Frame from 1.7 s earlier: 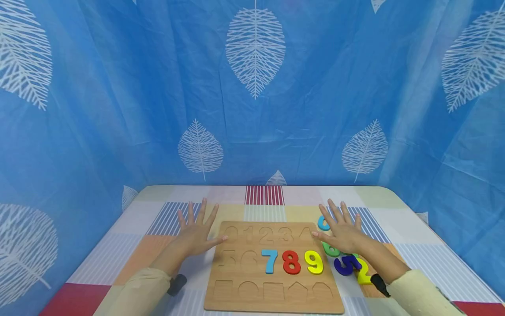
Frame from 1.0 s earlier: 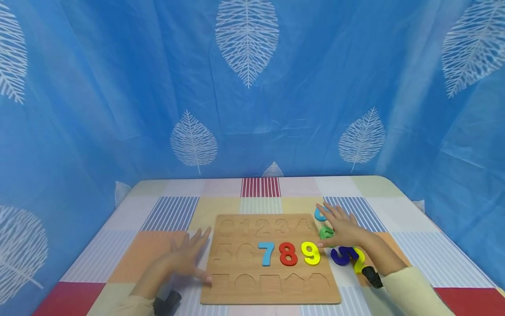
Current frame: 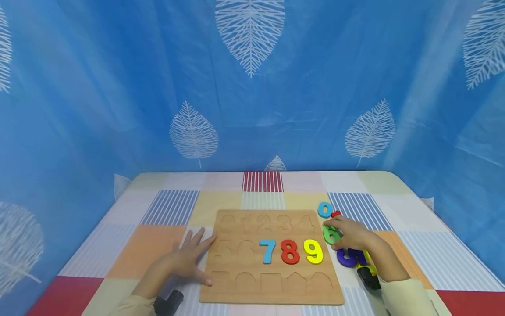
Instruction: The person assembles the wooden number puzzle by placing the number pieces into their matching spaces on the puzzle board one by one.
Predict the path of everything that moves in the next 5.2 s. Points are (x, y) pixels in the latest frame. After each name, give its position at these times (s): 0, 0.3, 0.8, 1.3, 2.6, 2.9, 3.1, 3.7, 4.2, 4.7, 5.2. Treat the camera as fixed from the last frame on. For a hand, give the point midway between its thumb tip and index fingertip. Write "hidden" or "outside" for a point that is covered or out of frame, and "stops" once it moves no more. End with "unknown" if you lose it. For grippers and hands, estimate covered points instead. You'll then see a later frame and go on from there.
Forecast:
green number 6 piece: (331, 234) (332, 233) (315, 225) (274, 227) (243, 249) (244, 251) stops
right hand: (329, 238) (329, 236) (313, 226) (273, 229) (241, 255) (243, 256) (243, 256) (259, 247) (290, 255) (339, 255) (347, 256)

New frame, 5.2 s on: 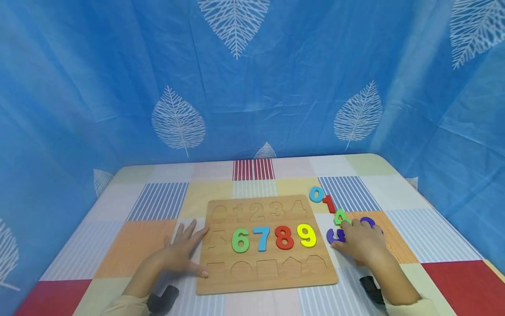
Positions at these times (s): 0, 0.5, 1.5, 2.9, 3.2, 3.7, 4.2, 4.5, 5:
purple number 5 piece: (337, 236) (332, 234) (310, 227) (215, 239) stops
right hand: (340, 240) (329, 237) (309, 227) (212, 243) (212, 245) (214, 242) (235, 232) (266, 221) (298, 203)

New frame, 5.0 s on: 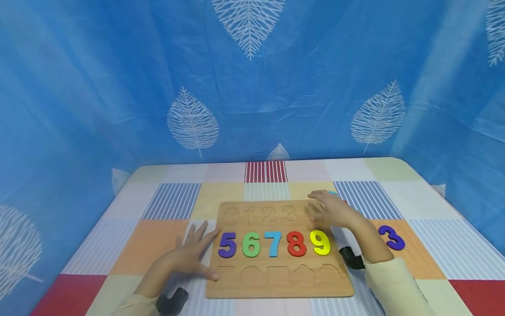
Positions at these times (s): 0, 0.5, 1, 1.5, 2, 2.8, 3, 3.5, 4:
blue number 0 piece: (332, 194) (332, 194) (330, 200) (330, 198) (292, 199) (226, 202) (224, 207) (224, 212) (226, 214)
right hand: (311, 207) (321, 183) (326, 194) (332, 199) unknown

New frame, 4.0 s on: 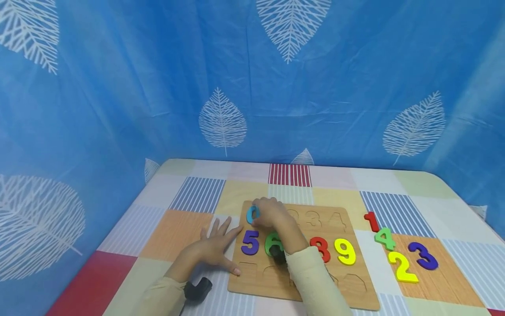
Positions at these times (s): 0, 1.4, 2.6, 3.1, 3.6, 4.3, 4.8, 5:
red number 1 piece: (372, 221) (374, 218) (353, 212) (295, 206) (277, 208) (273, 212) stops
right hand: (254, 214) (365, 217) (350, 212) (295, 207) (276, 210) (271, 215) stops

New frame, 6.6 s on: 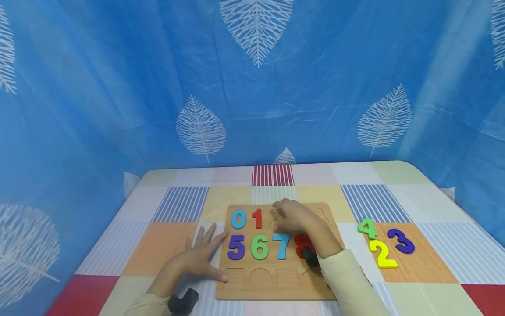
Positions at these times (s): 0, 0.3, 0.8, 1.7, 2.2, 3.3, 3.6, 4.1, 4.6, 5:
yellow number 2 piece: (383, 254) (383, 254) (383, 254) (385, 253) (379, 250) (293, 206) (274, 202) (272, 209) (275, 216) (274, 217)
right hand: (275, 218) (294, 218) (334, 229) (382, 260) (378, 255) (295, 208) (278, 205) (274, 212) (275, 219) (274, 221)

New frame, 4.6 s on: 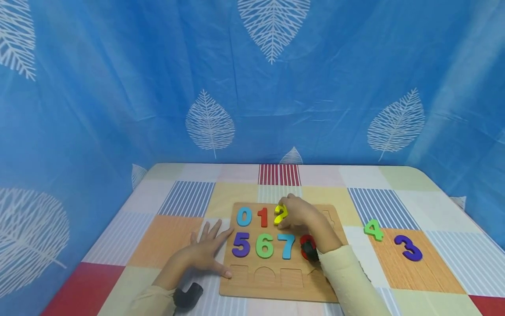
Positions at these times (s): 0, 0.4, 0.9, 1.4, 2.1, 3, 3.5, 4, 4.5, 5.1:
purple number 3 piece: (409, 248) (409, 248) (409, 248) (409, 248) (409, 248) (409, 248) (409, 248) (409, 248) (410, 245) (397, 233)
right hand: (280, 217) (280, 219) (280, 220) (280, 220) (282, 219) (320, 219) (362, 229) unknown

